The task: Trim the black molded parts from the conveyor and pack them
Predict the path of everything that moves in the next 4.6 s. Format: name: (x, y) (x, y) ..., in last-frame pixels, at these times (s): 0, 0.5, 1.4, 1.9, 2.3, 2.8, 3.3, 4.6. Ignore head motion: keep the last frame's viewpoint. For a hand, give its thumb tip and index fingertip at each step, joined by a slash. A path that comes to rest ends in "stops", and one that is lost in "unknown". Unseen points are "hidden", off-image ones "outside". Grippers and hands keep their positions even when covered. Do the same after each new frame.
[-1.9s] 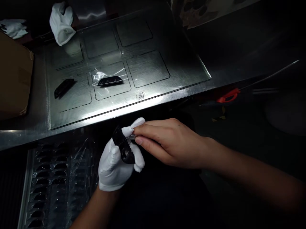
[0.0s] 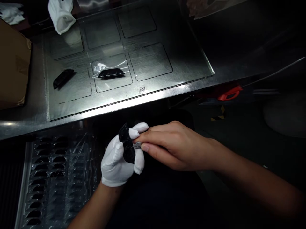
black molded plastic part: (127, 143) (131, 143) (141, 142) (143, 142) (144, 142) (143, 139) (136, 132) (132, 132)
cream utility knife marked A06: (139, 146) (157, 122) (147, 128) (150, 129) (152, 129) (206, 90) hidden (147, 140)
left hand: (118, 141)/(136, 132) (125, 142)/(142, 132) (144, 140)/(149, 132) (145, 140)/(153, 136) (146, 137)/(153, 137) (143, 134)/(154, 135) (133, 130)/(141, 124) (134, 132)/(133, 122)
right hand: (146, 149)/(134, 144) (162, 131)/(144, 122) (154, 126)/(143, 121) (158, 127)/(148, 122) (159, 124)/(150, 122) (162, 120)/(159, 128) unknown

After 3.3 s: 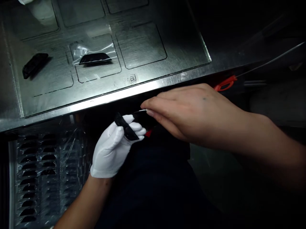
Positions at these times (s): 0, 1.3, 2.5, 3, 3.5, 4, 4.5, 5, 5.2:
black molded plastic part: (126, 127) (123, 129) hidden (136, 130) (134, 120) (135, 118) (136, 117) (126, 125) (113, 126)
cream utility knife marked A06: hidden (139, 134) (180, 42) stops
red air blow gun: (226, 84) (226, 84) (231, 81) (204, 104) (181, 123) (216, 115) (242, 85) (222, 84) (229, 76)
left hand: (123, 125)/(132, 117) (123, 127)/(123, 116) unknown

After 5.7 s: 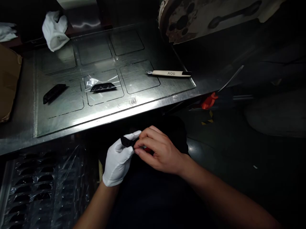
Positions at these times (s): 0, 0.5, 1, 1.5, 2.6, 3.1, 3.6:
black molded plastic part: (128, 142) (125, 129) (107, 89) (107, 101) (103, 99) stops
cream utility knife marked A06: (169, 74) (169, 74) (169, 74) (169, 74) (156, 68) (98, 91) (156, 73)
clear protective film: (102, 82) (102, 82) (102, 82) (100, 87) (102, 94) (96, 99) (104, 96)
left hand: (132, 145)/(131, 135) (137, 128)/(138, 114) (99, 87)/(107, 89) (110, 117)/(111, 107) (86, 95)/(88, 87) (86, 97)/(92, 93) (88, 95)/(90, 90)
right hand: (138, 150)/(136, 147) (152, 135)/(154, 136) (147, 121)/(150, 124) (109, 88)/(117, 91) (152, 70)/(147, 66) (97, 89)/(99, 93) (161, 71)/(151, 68)

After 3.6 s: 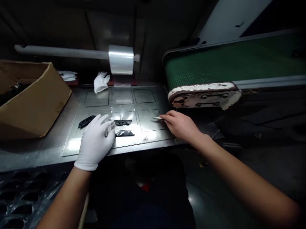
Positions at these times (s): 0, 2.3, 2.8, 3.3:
right hand: (166, 120)/(159, 116) (132, 193)/(132, 188) (133, 184)/(132, 184) (147, 164)/(147, 163)

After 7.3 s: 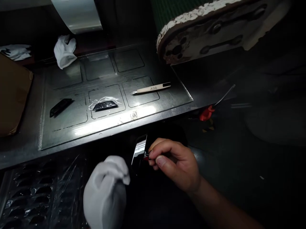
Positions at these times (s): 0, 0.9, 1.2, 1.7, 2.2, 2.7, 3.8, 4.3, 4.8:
black molded plastic part: (139, 155) (140, 164) (139, 162) (139, 158) (137, 165) (143, 173) hidden hidden (143, 162)
black plastic sprue: (148, 155) (152, 161) (151, 159) (150, 155) (148, 162) (157, 163) hidden hidden hidden
right hand: (155, 158)/(149, 158) (154, 163)/(151, 156) (153, 160)/(148, 160) (152, 155)/(149, 159) (152, 167)/(146, 158) (147, 170)/(148, 165) unknown

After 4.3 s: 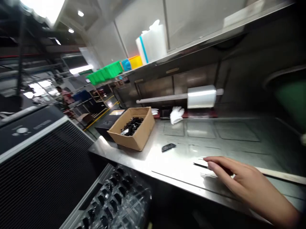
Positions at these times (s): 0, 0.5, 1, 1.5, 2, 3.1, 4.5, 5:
cream utility knife marked A06: (273, 173) (267, 178) (261, 209) outside outside outside outside outside
left hand: (183, 195)/(189, 193) outside outside outside outside outside outside outside
right hand: (208, 167)/(202, 162) (293, 188)/(281, 170) outside/(265, 202) outside outside outside outside outside

